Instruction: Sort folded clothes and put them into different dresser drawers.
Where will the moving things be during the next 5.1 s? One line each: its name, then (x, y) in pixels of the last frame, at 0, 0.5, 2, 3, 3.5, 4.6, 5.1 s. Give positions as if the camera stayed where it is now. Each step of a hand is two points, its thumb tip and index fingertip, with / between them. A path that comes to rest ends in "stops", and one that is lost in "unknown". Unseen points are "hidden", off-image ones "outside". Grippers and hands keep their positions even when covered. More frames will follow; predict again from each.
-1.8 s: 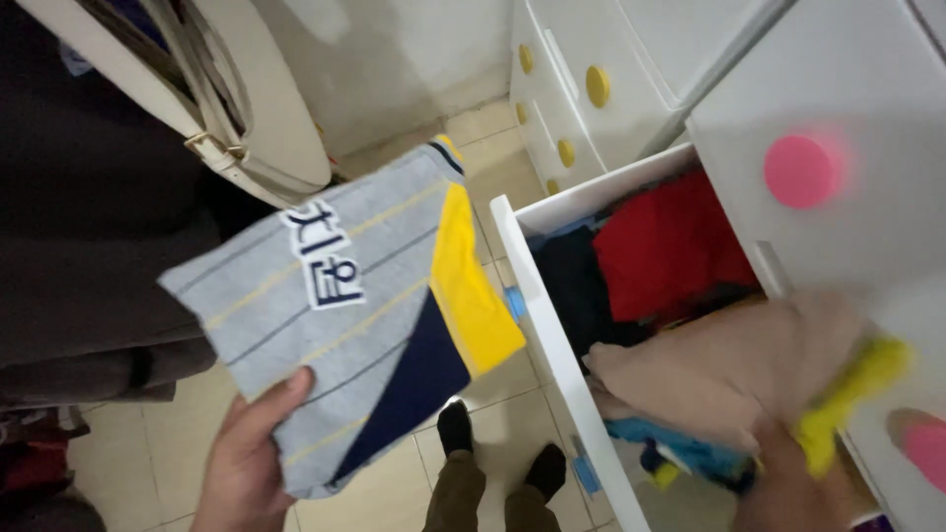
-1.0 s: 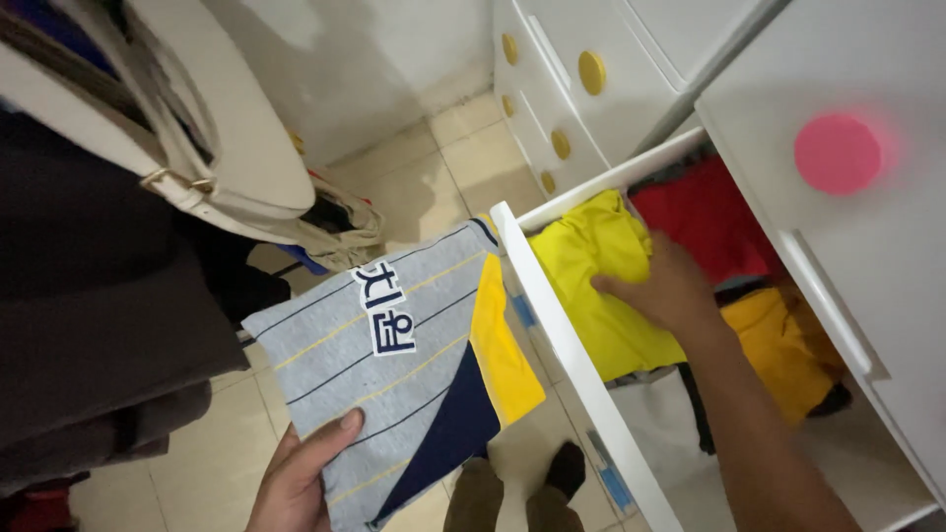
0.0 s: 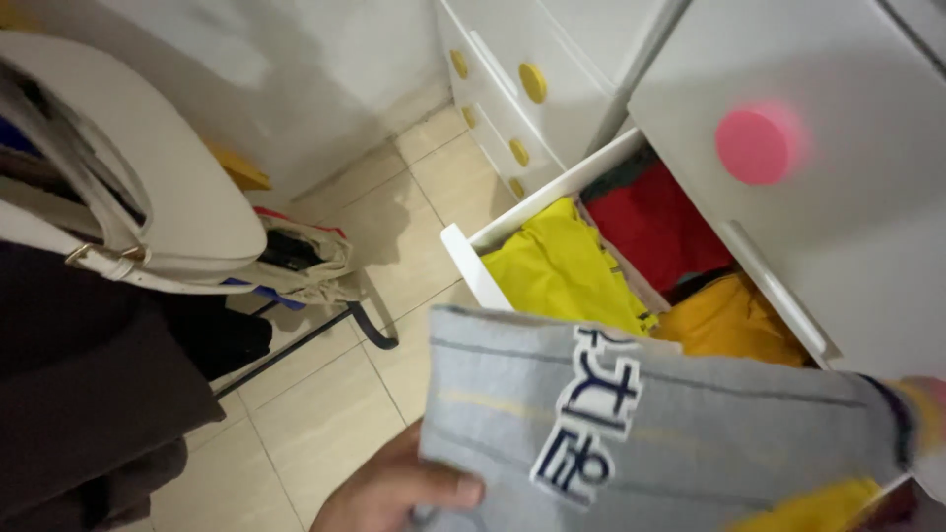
gray striped shirt with lettering: (650, 436) (635, 293) (626, 235) (655, 249) hidden hidden hidden
white drawer with blue knobs: (628, 288) (628, 288) (628, 288) (667, 373) (720, 334) hidden hidden
left hand: (463, 477)/(499, 399) (592, 338)/(573, 310) (574, 291)/(511, 263) (584, 396)/(510, 367) (690, 327)/(640, 296) outside outside
right hand: (654, 378)/(666, 352) (697, 315)/(734, 266) (597, 256)/(618, 180) (680, 425)/(695, 420) (701, 428)/(707, 401) outside outside

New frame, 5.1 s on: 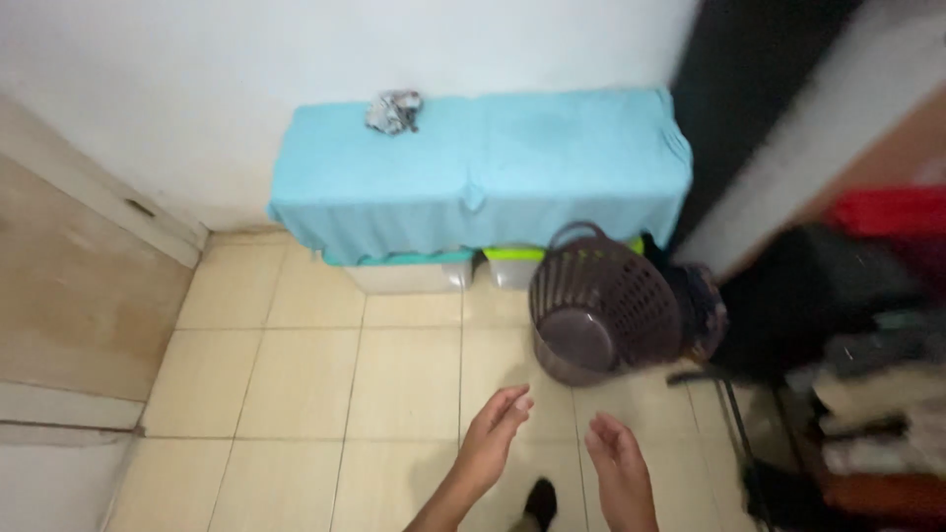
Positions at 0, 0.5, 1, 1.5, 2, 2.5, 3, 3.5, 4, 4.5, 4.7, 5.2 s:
floral fabric scrunchies: (393, 111) (393, 111) (393, 111) (397, 102) (474, 140) (626, 342) outside outside outside hidden hidden hidden
left hand: (524, 402)/(531, 388) (430, 197)/(433, 200) (390, 119)/(379, 99) (393, 112)/(392, 99) (468, 119)/(479, 128) (615, 328)/(614, 338) outside outside outside unknown
right hand: (595, 429)/(603, 415) (490, 210)/(494, 209) (418, 123)/(420, 123) (410, 129)/(413, 123) (509, 143)/(494, 144) (669, 349)/(643, 341) outside outside outside unknown

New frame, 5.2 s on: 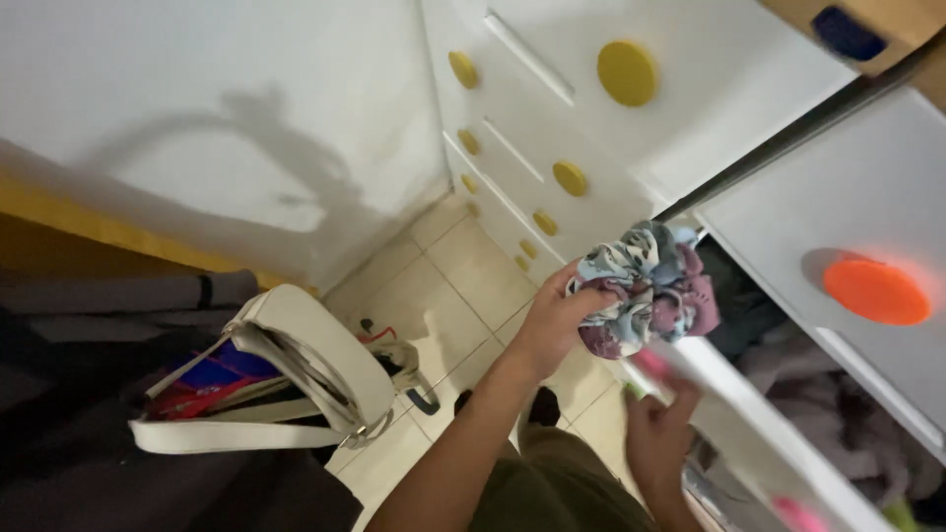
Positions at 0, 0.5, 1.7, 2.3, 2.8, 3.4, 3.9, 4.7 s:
floral fabric scrunchies: (645, 290) (690, 321) (690, 317) (701, 316) (701, 316) hidden hidden hidden
white drawer with pink knobs: (769, 421) (775, 427) (775, 427) (777, 424) (748, 418) (782, 389) (796, 380) hidden
left hand: (612, 298)/(623, 274) (673, 322)/(672, 298) (594, 281)/(584, 279) (627, 316)/(596, 296) (604, 312)/(597, 295) (516, 303)/(517, 289) (602, 138)/(594, 116) outside
right hand: (635, 393)/(675, 380) (692, 383)/(689, 368) (741, 319)/(740, 322) (675, 374)/(662, 370) (661, 372)/(646, 357) (700, 281)/(691, 275) outside outside

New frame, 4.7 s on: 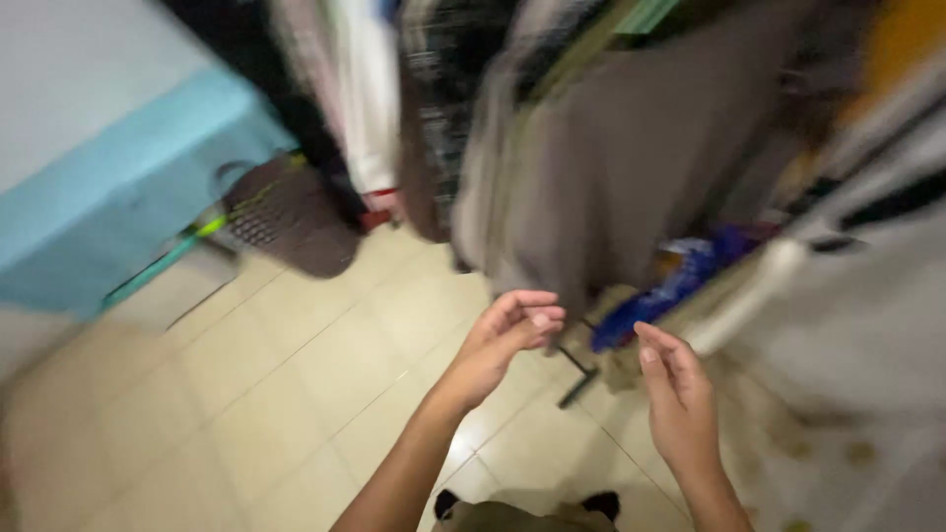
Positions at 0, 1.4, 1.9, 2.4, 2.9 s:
left hand: (544, 321)/(555, 305) outside outside outside outside
right hand: (653, 349)/(649, 327) (67, 195)/(83, 162) outside/(13, 123) (8, 120)/(29, 93) outside

